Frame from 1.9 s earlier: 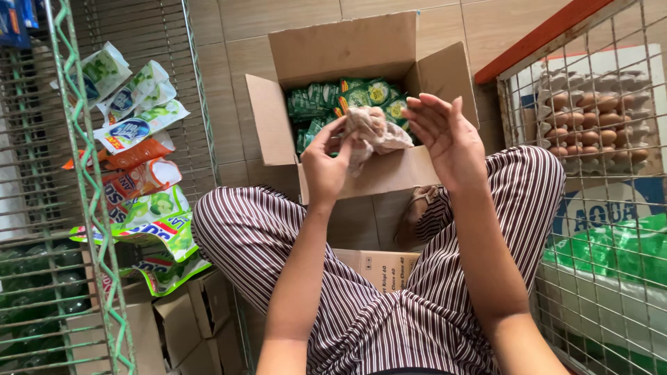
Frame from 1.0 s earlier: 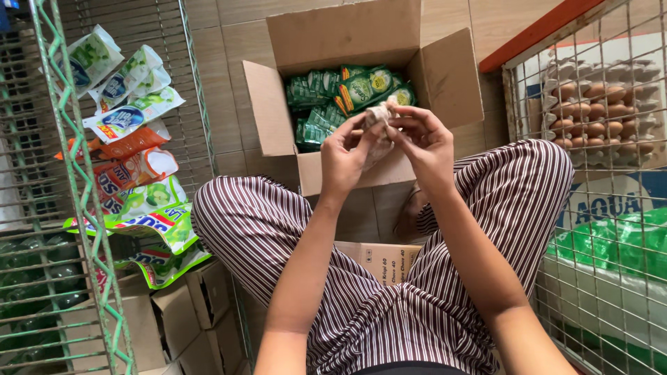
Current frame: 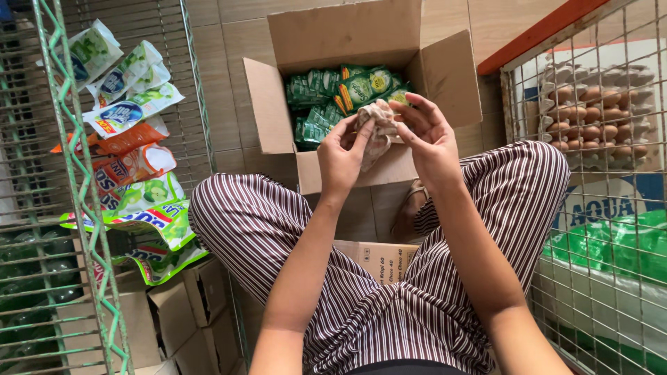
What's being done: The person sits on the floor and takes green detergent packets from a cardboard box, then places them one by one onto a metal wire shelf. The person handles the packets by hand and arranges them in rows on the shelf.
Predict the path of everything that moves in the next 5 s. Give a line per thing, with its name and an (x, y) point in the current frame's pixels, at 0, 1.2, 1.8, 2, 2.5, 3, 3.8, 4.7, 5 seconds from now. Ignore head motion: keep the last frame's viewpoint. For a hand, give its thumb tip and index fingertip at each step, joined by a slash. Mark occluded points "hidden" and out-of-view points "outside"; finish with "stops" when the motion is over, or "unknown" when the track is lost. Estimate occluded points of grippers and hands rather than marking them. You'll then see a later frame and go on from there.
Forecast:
beige checked cloth: (376, 125) (381, 131) (345, 116) (354, 117) (367, 128) (364, 124) (357, 107) (374, 118) (378, 116)
left hand: (370, 123)/(366, 112) (364, 129)/(363, 121) (332, 112)/(328, 104) (344, 115)/(337, 106) (360, 126)/(360, 116) (352, 119)/(351, 111) (340, 110)/(338, 96) (366, 123)/(360, 111) (369, 120)/(368, 109)
right hand: (401, 128)/(408, 96) (372, 146)/(396, 110) (399, 143)/(387, 118) (407, 140)/(392, 115) (377, 141)/(371, 122) (401, 142)/(395, 110) (399, 138)/(402, 100) (409, 131)/(420, 86) (391, 138)/(426, 84)

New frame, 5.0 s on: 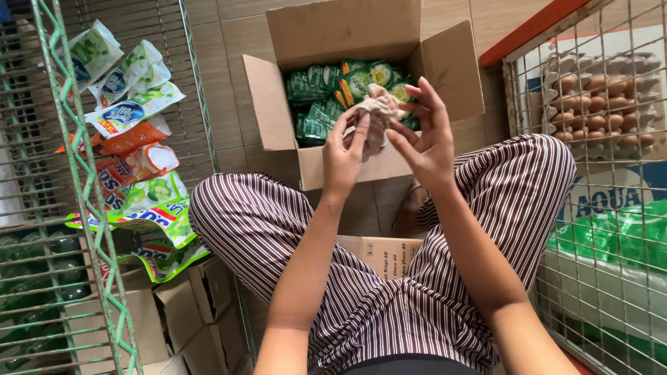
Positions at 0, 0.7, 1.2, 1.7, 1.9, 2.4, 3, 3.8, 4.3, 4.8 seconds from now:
beige checked cloth: (375, 116) (378, 119) (379, 114) (351, 112) (354, 107) (414, 101) (357, 104) (97, 102) (39, 86) (24, 102)
left hand: (366, 120)/(365, 108) (365, 123)/(362, 116) (363, 120)/(360, 117) (326, 108)/(330, 111) (330, 112)/(334, 107) (336, 133)/(319, 108) (323, 143)/(308, 115) (103, 185)/(14, 190) (85, 185)/outside (262, 129)/(241, 96)
right hand: (388, 137)/(423, 83) (379, 138)/(424, 90) (370, 149)/(415, 125) (371, 142)/(428, 103) (364, 150)/(372, 113) (438, 88)/(438, 72) (413, 117)/(416, 78) (137, 119)/(72, 100) (87, 126)/(31, 88) (328, 83)/(324, 60)

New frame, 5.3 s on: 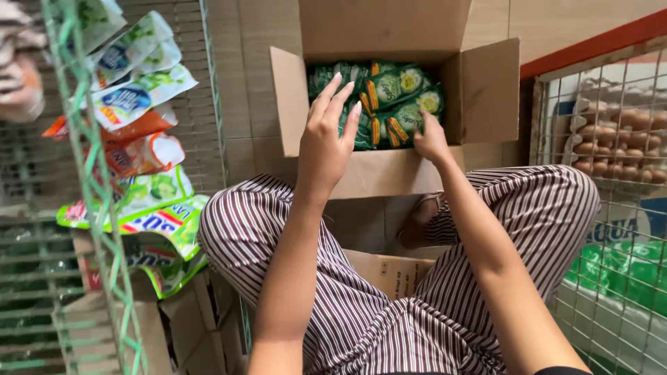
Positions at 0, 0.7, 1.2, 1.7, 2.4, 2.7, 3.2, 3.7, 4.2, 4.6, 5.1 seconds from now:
green Sunlight detergent packet: hidden hidden hidden (410, 138) (410, 128) (394, 127) (391, 121) (372, 143) (134, 307) (76, 334) (87, 317)
green Sunlight detergent packet: hidden hidden hidden (445, 85) (427, 81) (407, 79) (402, 65) (376, 92) (39, 275) outside outside
green Sunlight detergent packet: (415, 112) (419, 108) (419, 83) (440, 127) (430, 123) (417, 120) (421, 107) (405, 119) (147, 264) (85, 288) (68, 267)
left hand: (355, 110)/(348, 87) (361, 98)/(353, 80) (360, 99)/(352, 80) (400, 111)/(405, 91) (427, 125)/(410, 119) (410, 118)/(397, 107) (397, 109)/(393, 100) (386, 142)/(359, 105) (120, 328)/(46, 307) outside (154, 335)/(86, 365)
right hand: (413, 126)/(420, 108) (408, 133)/(404, 123) (429, 104)/(431, 94) (456, 103)/(444, 95) (442, 92)/(434, 89) (437, 95)/(422, 88) (418, 128)/(417, 91) (400, 130)/(394, 100) (161, 272)/(131, 225) (90, 313)/(58, 278) (84, 285)/(46, 263)

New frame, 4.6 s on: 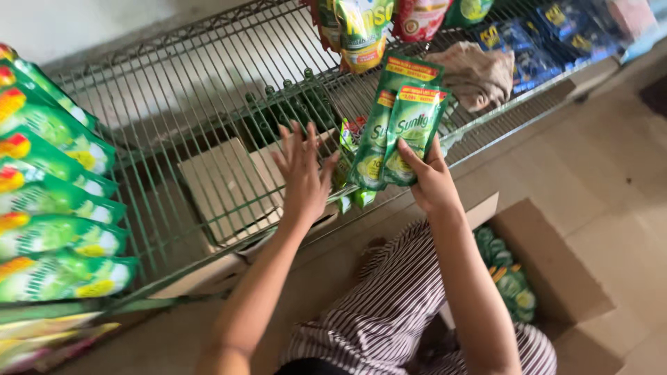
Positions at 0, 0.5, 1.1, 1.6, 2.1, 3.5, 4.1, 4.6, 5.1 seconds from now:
green Sunlight detergent packet: (375, 141) (371, 142) (328, 133) (317, 119) (308, 111) (316, 124) (302, 123) (301, 168) (299, 177)
green Sunlight detergent packet: (406, 85) (401, 83) (340, 93) hidden hidden hidden (324, 123) stops
green Sunlight detergent packet: (412, 135) (414, 122) (353, 125) (333, 108) (325, 101) (330, 118) (368, 139) stops
left hand: (342, 158)/(314, 122) (362, 183)/(337, 152) (336, 169)/(309, 146) (303, 143)/(290, 131) (309, 146)/(293, 127) (313, 143)/(307, 134) (302, 149)/(297, 139) (300, 183)/(298, 166) (295, 208)/(284, 192)
right hand: (403, 144)/(411, 121) (401, 134)/(401, 110) (349, 134)/(357, 112) (338, 114)/(348, 102) (331, 110)/(338, 95) (343, 114)/(340, 107) (371, 115)/(390, 95) (329, 181)/(323, 165) (335, 196)/(331, 179)

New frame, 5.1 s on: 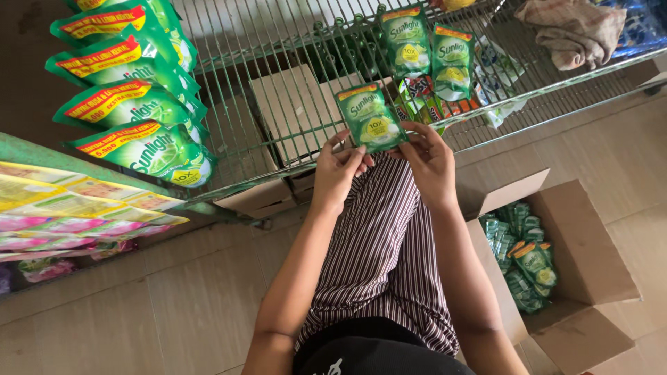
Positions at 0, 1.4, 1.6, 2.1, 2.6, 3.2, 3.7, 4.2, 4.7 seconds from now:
green Sunlight detergent packet: (370, 118) (354, 128) (344, 135) (339, 147) (328, 140) (251, 49) outside outside outside
left hand: (361, 148)/(350, 133) (347, 91)/(350, 84) (345, 90)/(348, 85) (343, 93)/(346, 91) (334, 91)/(338, 87) (275, 98)/(250, 81) (271, 93)/(242, 79) stops
right hand: (404, 141)/(404, 123) (391, 130)/(391, 110) (382, 100)/(379, 83) (381, 93)/(382, 89) (364, 128)/(361, 117) (298, 56)/(294, 59) (251, 2)/outside outside outside

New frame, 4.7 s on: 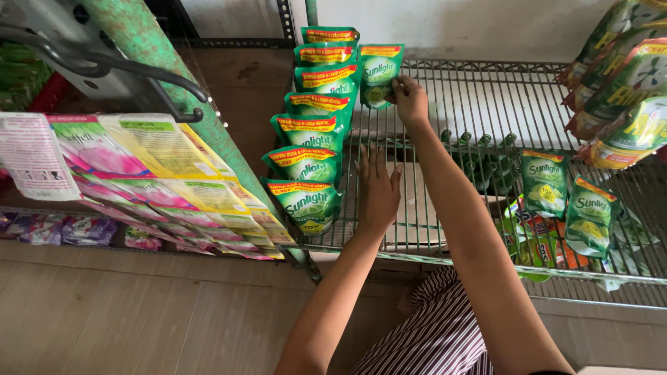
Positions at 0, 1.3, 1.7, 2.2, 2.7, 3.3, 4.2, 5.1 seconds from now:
green Sunlight detergent packet: (379, 75) (393, 104) stops
green Sunlight detergent packet: (543, 183) (543, 183) (540, 191) (504, 229) (466, 237) (460, 236) (467, 259) (452, 188)
left hand: (400, 168)/(380, 149) (412, 172)/(403, 147) (470, 231)/(468, 204) (480, 256)/(480, 221) (456, 272)/(457, 242) (431, 262)/(438, 248) (439, 241)/(447, 240) (444, 194)/(437, 191)
right hand: (394, 81)/(390, 79) (554, 211)/(562, 188) (549, 225)/(555, 212) (516, 255)/(517, 243) (479, 271)/(488, 261) (470, 272)/(475, 269) (492, 318)/(498, 311) (472, 217)/(469, 207)

